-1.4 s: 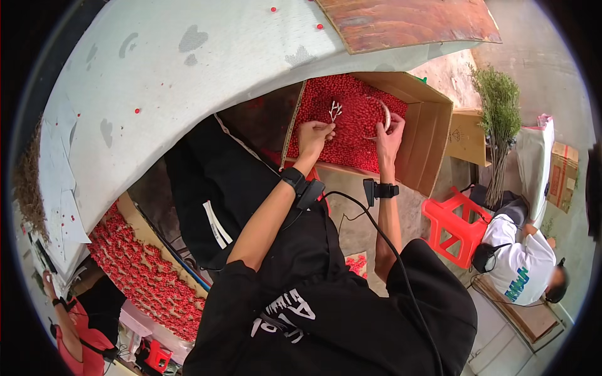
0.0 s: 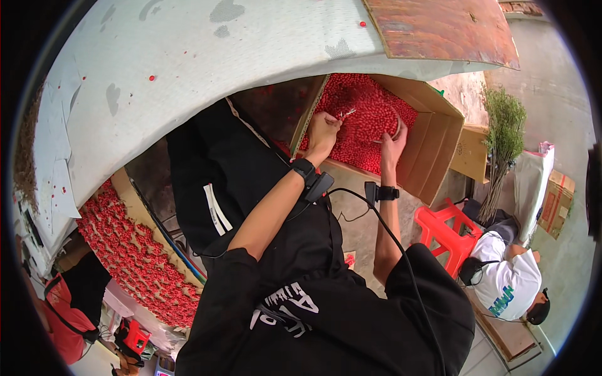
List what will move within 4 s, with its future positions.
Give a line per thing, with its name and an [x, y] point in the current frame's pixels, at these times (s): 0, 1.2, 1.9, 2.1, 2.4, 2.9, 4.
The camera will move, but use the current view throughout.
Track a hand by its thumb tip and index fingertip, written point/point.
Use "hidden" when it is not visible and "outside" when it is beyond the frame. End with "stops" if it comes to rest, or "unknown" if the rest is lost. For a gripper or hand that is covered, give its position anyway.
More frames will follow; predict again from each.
small white bowl: [386, 125] [369, 130] [391, 116] [386, 132] [369, 130] [390, 109] [390, 109]
right hand: [384, 132]/[396, 118] [369, 132]/[373, 125] [392, 124]/[407, 113] [385, 136]/[396, 130] [365, 136]/[372, 127] [385, 122]/[404, 108] [389, 120]/[408, 107]

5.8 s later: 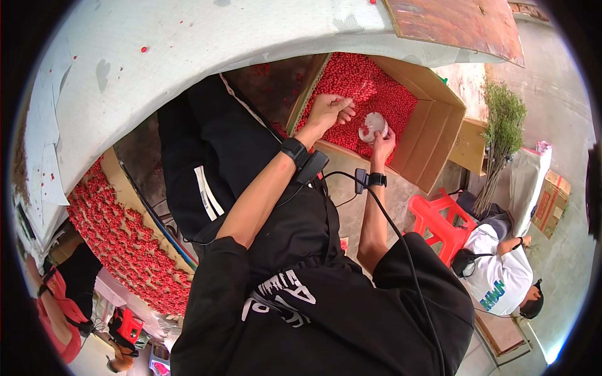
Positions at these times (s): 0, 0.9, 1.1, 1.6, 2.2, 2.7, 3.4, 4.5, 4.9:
artificial berry sprig: [362, 92] [380, 109] [383, 108] [138, 190] [130, 207] stops
left hand: [348, 98]/[351, 106] [364, 113]/[359, 112] [365, 120]/[359, 119] [168, 195]/[178, 185] [138, 200]/[143, 193] [138, 198]/[147, 190] [115, 216]/[121, 208] [48, 96]/[57, 89] [46, 95]/[58, 89]
right hand: [378, 129]/[389, 125] [371, 130]/[379, 125] [372, 130]/[379, 125] [373, 127]/[374, 125] [369, 114]/[379, 108] [382, 114]/[386, 112] [348, 116]/[346, 117] outside outside

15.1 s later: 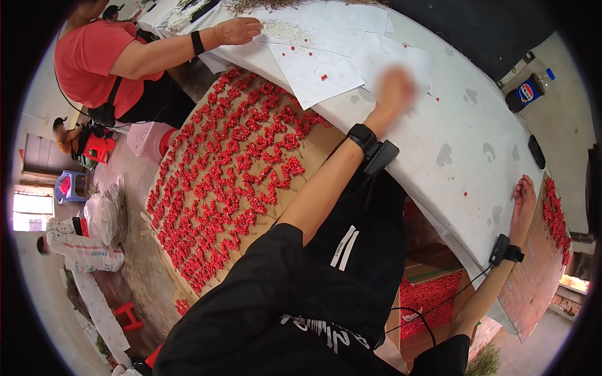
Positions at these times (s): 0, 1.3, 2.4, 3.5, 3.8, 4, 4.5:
left hand: [406, 70]/[411, 81] [259, 34]/[254, 35] [389, 196]/[402, 177] [434, 296]/[432, 299] [432, 293]/[430, 296] [430, 291]/[427, 293] unknown
right hand: [525, 183]/[523, 176] [526, 186]/[524, 181] [539, 219]/[539, 210] [406, 305]/[411, 309] [405, 307]/[403, 309] [402, 297]/[400, 295] [404, 288]/[406, 285]

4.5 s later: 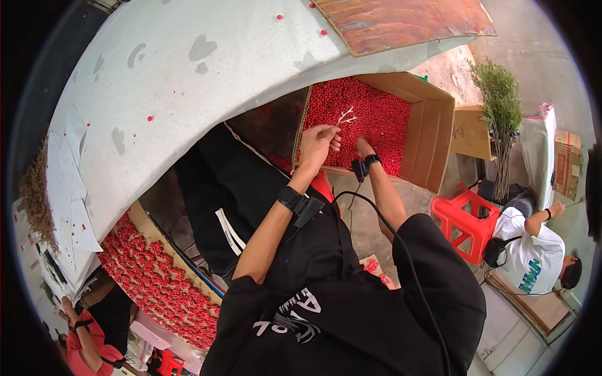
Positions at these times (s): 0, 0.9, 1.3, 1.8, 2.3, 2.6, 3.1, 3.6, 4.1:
small white bowl: hidden [380, 102] [385, 112] [375, 123] [376, 106] [382, 123] [384, 122] [382, 105] [373, 127]
right hand: [352, 135]/[350, 131] [386, 109]/[395, 95] [395, 118]/[401, 108] [372, 130]/[379, 115] [381, 121]/[393, 100] [383, 131]/[394, 119] [385, 132]/[397, 120] [387, 117]/[401, 99] [372, 134]/[378, 123]

